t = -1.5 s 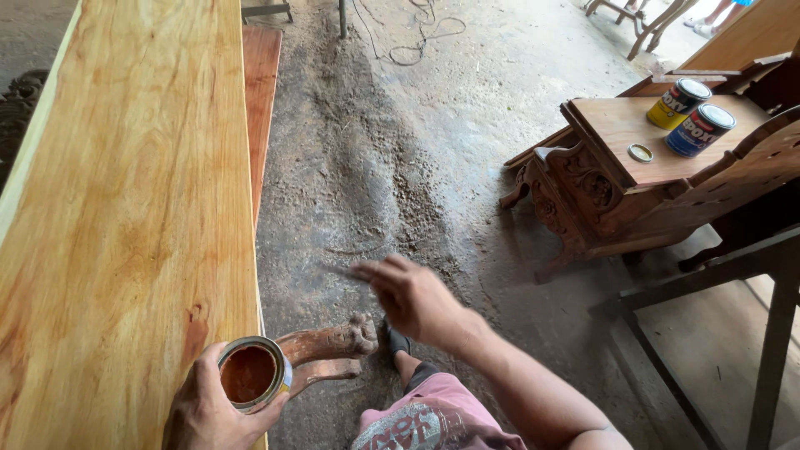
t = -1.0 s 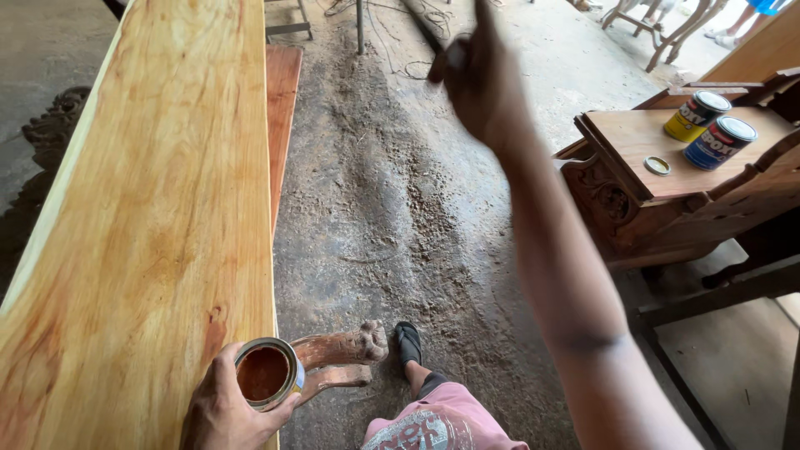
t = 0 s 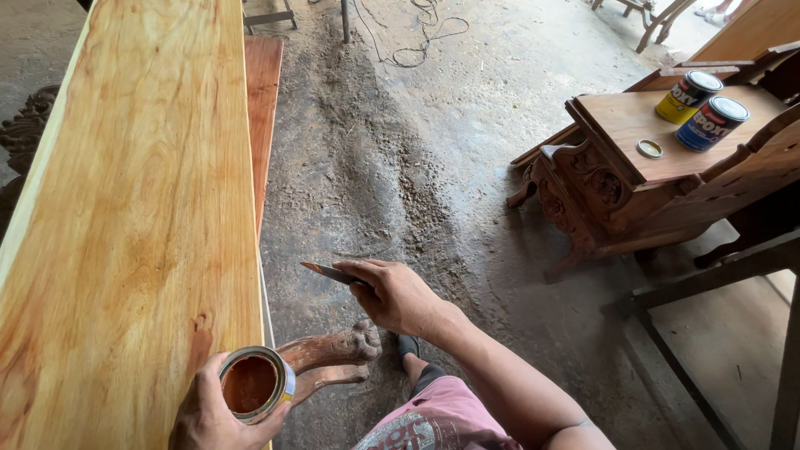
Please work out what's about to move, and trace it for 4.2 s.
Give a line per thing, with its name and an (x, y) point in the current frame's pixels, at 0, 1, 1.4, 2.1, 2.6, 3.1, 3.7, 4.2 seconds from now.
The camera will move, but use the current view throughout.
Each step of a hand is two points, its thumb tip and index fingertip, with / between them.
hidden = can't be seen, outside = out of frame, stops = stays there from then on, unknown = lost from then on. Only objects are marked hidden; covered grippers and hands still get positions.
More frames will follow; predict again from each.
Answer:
open can of reddish-brown wood filler: (254, 384) (253, 385) (253, 384) (135, 414) (88, 403) (98, 401) stops
narrow metal putty knife: (335, 274) (326, 292) (326, 295) (321, 307) (310, 319) (247, 325) (253, 322) (256, 296)
left hand: (284, 405)/(224, 351) (283, 407)/(225, 353) (284, 407)/(224, 355) (187, 420)/(158, 386) (140, 391)/(56, 398) (154, 400)/(53, 401) (154, 400)/(52, 399) (152, 401)/(36, 407)
right hand: (355, 288)/(338, 263) (351, 304)/(330, 281) (350, 308)/(329, 284) (363, 321)/(332, 305) (336, 322)/(318, 317) (281, 327)/(260, 327) (268, 310)/(254, 318) (282, 317)/(280, 308)

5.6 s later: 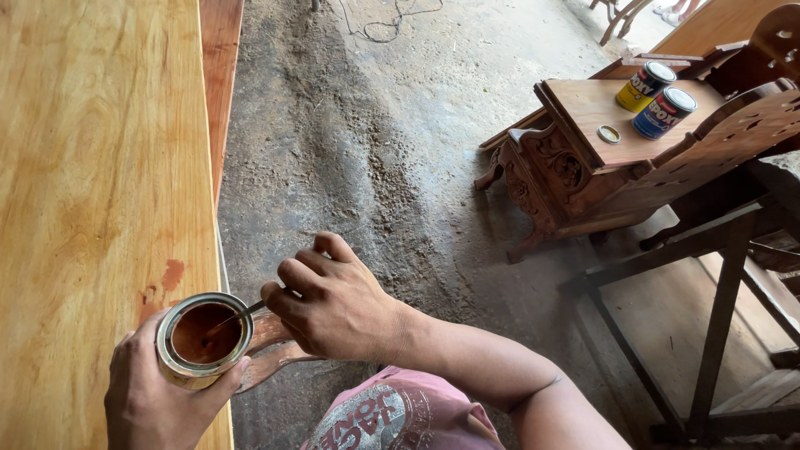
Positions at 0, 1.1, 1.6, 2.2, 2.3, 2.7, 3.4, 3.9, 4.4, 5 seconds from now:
open can of reddish-brown wood filler: (205, 336) (210, 338) (211, 336) (208, 340) (207, 339) (209, 338) (182, 348) (66, 404) (80, 396) (84, 393)
narrow metal putty knife: (245, 312) (255, 311) (258, 309) (255, 308) (256, 306) (259, 304) (253, 294) (198, 268) (190, 267) (176, 270)
left hand: (242, 360)/(168, 311) (247, 365)/(177, 316) (250, 363)/(177, 313) (247, 366)/(178, 316) (249, 366)/(176, 316) (253, 366)/(178, 316) (219, 371)/(138, 332) (130, 403)/(15, 401) (136, 395)/(18, 381) (140, 392)/(27, 380)
right hand: (276, 320)/(269, 292) (289, 313)/(278, 291) (292, 312)/(279, 290) (296, 310)/(281, 289) (297, 310)/(283, 288) (299, 304)/(284, 286) (300, 286)/(280, 278) (231, 265)/(215, 262) (219, 266)/(199, 267) (201, 271)/(183, 278)

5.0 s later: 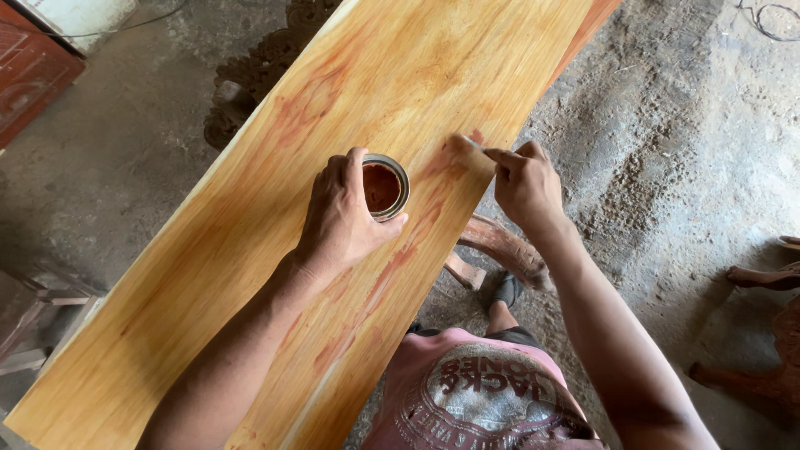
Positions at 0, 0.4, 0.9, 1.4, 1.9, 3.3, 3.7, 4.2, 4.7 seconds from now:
open can of reddish-brown wood filler: (380, 188) (383, 188) (383, 190) (377, 191) (401, 171) outside outside outside outside
narrow metal putty knife: (475, 145) (459, 156) (466, 123) (423, 170) (591, 186) outside outside outside outside
left hand: (401, 216)/(366, 153) (404, 217)/(369, 151) (404, 219)/(368, 152) (397, 220)/(364, 153) (423, 204)/(424, 163) outside outside outside outside
right hand: (491, 160)/(472, 155) (489, 151)/(469, 146) (484, 135)/(469, 127) (448, 179)/(427, 167) (615, 221)/(606, 200) outside outside outside outside

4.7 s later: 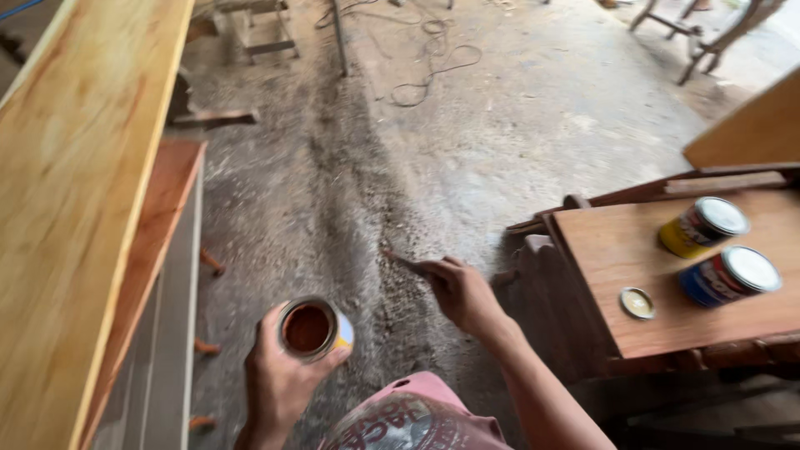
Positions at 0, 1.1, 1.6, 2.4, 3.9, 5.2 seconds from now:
open can of reddish-brown wood filler: (312, 329) outside outside outside outside outside
narrow metal putty knife: (408, 264) (90, 441) outside outside outside (58, 423)
left hand: (345, 348)/(290, 303) outside outside outside outside outside
right hand: (431, 278)/(416, 266) (123, 419)/(110, 428) outside outside outside (96, 402)/(71, 408)

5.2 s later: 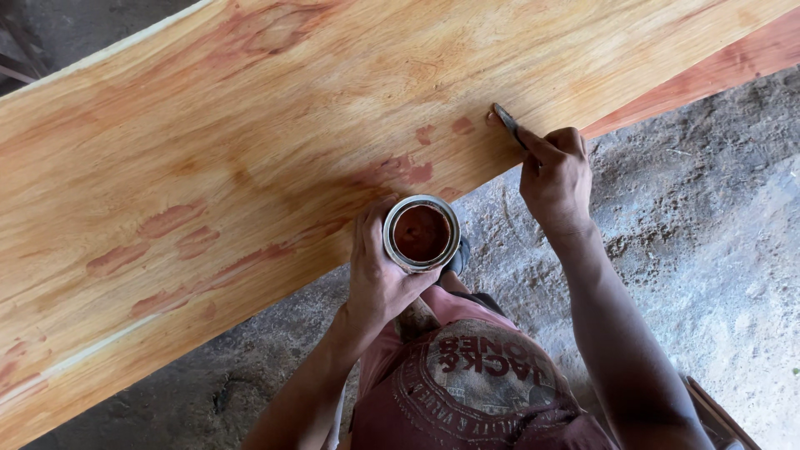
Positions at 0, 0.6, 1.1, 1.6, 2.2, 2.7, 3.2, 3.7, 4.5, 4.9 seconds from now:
narrow metal putty knife: (509, 122) (493, 127) (525, 122) (523, 138) (536, 133) (510, 131) (508, 95) (465, 84) (445, 111) (424, 100)
right hand: (540, 148)/(530, 128) (523, 151)/(505, 135) (531, 152)/(521, 137) (536, 149)/(525, 138) (571, 140)/(560, 124) (547, 139)/(535, 129) (515, 107)/(502, 92) (484, 114)/(467, 98) (483, 112)/(470, 97) (449, 126)/(430, 108)

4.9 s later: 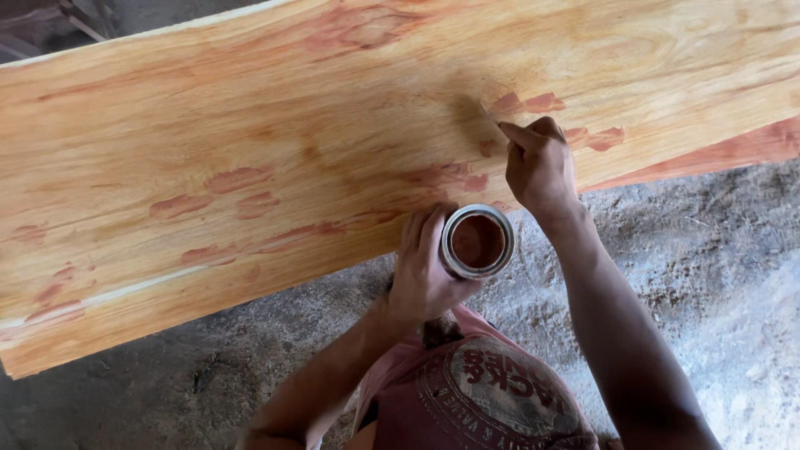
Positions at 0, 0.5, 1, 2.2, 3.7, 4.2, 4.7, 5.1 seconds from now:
open can of reddish-brown wood filler: (476, 241) (387, 280) (362, 265) (369, 268) (278, 320) (251, 319) (258, 315) (259, 313)
narrow metal putty knife: (491, 117) (444, 145) (438, 136) (437, 95) (243, 180) (239, 158) (223, 206) (361, 55)
left hand: (487, 272)/(449, 210) (418, 294)/(366, 250) (395, 276)/(333, 235) (398, 285)/(338, 241) (321, 326)/(230, 305) (295, 324)/(193, 313) (301, 320)/(207, 304) (301, 318)/(211, 299)
right hand: (509, 146)/(495, 126) (483, 156)/(464, 143) (465, 164)/(439, 145) (455, 120)/(435, 108) (288, 182)/(262, 178) (279, 174)/(247, 166) (269, 188)/(237, 189) (379, 67)/(362, 62)

